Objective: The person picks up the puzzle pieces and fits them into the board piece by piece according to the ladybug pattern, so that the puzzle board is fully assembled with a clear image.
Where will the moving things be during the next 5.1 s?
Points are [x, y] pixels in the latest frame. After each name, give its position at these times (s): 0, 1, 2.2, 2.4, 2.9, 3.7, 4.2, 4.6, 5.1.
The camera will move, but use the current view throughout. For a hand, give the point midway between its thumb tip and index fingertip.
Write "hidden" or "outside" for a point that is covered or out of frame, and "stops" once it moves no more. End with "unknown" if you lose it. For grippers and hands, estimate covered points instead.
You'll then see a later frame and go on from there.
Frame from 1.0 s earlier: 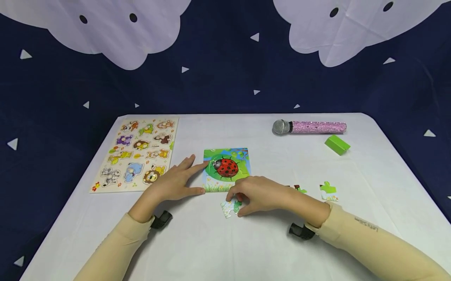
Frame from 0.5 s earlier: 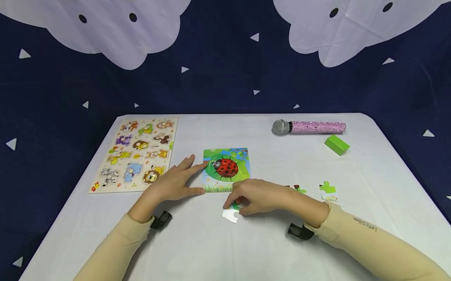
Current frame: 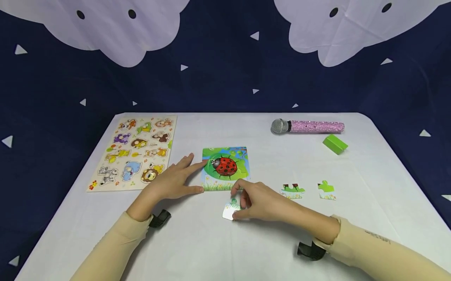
pale blue and green corner puzzle piece: [232, 210] [232, 211] [232, 210] [232, 210] [234, 210] [229, 196] [214, 181] stops
right hand: [234, 209] [237, 213] [239, 212] [239, 212] [240, 213] [234, 198] [225, 183] [218, 180] [216, 182]

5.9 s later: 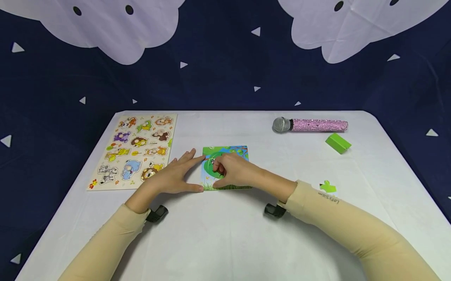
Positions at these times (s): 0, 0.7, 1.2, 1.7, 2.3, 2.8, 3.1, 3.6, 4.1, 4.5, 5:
puzzle piece with ladybug legs and grass: [294, 193] [294, 193] [294, 193] [294, 193] [294, 192] [294, 192] [294, 192] [293, 192] [289, 191] [277, 185] [258, 177]
right hand: [215, 181] [213, 181] [231, 176] [272, 181] [289, 192] [290, 194] [290, 195] [290, 195] [287, 194] [275, 187] [257, 178]

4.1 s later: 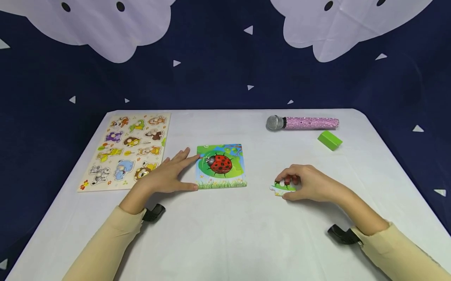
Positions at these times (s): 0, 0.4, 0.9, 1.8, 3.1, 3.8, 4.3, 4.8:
puzzle piece with ladybug legs and grass: [283, 187] [271, 182] [252, 174] [225, 178] stops
right hand: [282, 191] [270, 184] [251, 175] [226, 179] [219, 180] [220, 179] [246, 172] [283, 173]

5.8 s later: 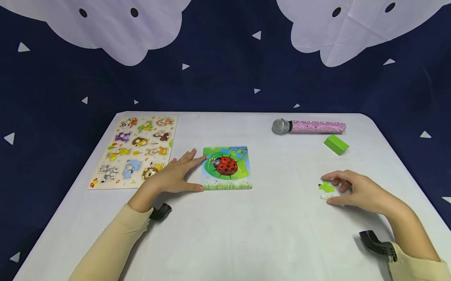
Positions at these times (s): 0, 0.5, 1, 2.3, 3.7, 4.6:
lime green and white corner puzzle piece: [328, 190] [327, 191] [327, 189] [285, 174] [244, 176] [244, 178]
right hand: [326, 191] [329, 192] [328, 192] [288, 175] [241, 181] [243, 181]

